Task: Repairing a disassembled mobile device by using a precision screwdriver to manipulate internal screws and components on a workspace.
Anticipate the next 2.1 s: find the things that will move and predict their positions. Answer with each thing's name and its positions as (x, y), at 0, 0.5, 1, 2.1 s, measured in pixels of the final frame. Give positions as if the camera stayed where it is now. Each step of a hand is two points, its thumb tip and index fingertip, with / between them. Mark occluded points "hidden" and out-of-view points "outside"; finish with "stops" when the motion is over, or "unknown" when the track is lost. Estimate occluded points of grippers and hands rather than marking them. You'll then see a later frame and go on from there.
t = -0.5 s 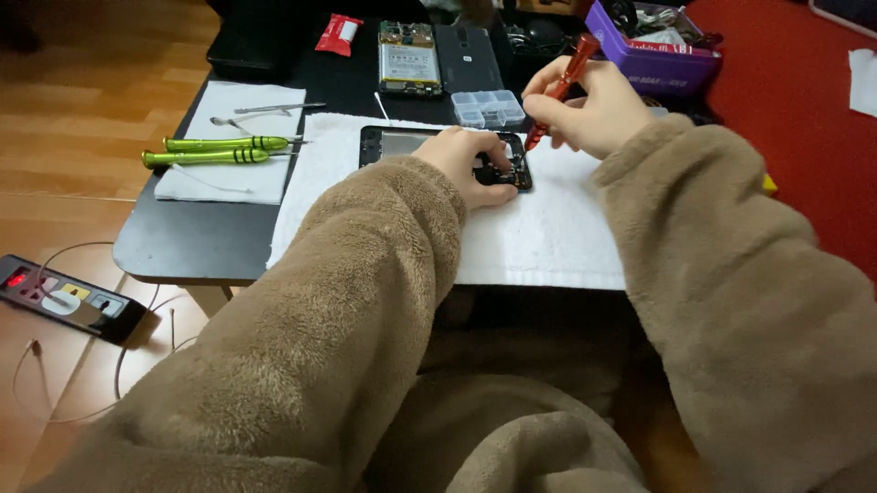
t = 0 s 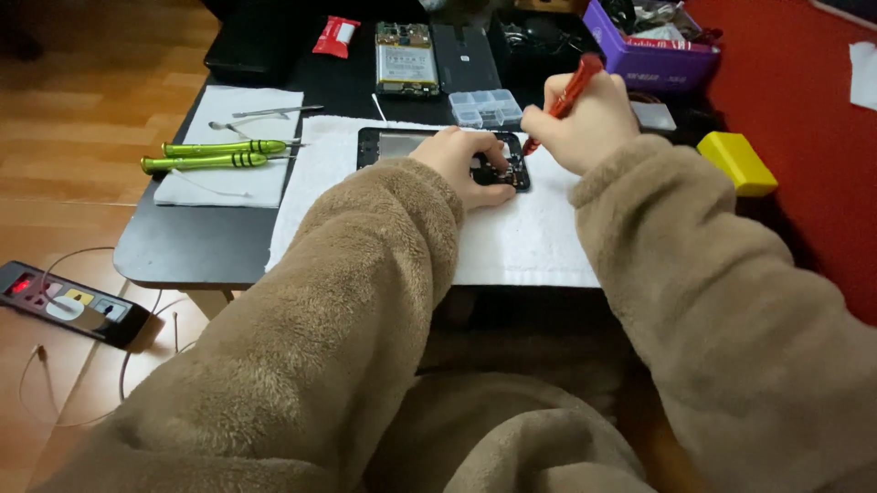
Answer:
red precision screwdriver: (559, 105) (556, 95) (558, 94) (588, 121)
right hand: (535, 115)/(561, 136) (530, 124)/(530, 126) (516, 92)/(555, 138) (570, 100)/(550, 99)

